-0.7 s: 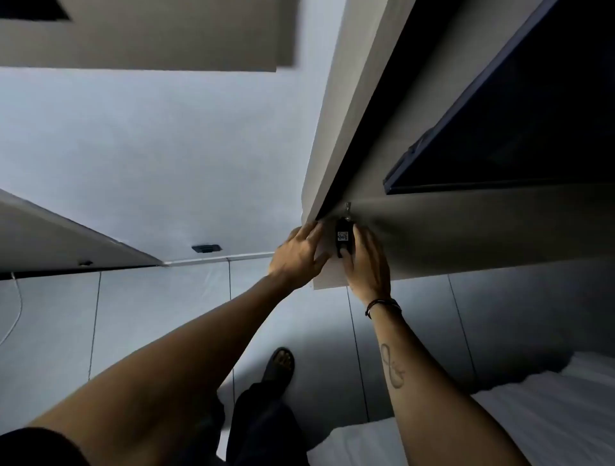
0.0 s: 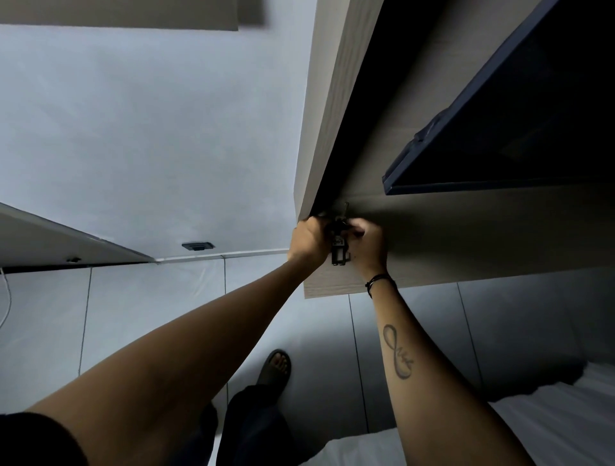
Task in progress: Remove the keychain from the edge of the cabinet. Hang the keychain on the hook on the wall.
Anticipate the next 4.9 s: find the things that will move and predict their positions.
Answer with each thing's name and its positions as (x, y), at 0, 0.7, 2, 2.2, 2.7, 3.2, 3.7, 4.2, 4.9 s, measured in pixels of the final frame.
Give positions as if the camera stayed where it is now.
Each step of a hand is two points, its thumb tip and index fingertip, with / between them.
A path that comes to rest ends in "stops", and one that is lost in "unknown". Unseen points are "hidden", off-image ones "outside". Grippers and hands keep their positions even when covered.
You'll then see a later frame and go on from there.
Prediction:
black keychain with QR code tag: (339, 240) (289, 270) hidden hidden hidden hidden hidden hidden hidden
left hand: (324, 232)/(328, 229) (278, 259)/(283, 256) unknown
right hand: (347, 234)/(344, 226) (296, 260)/(300, 253) unknown

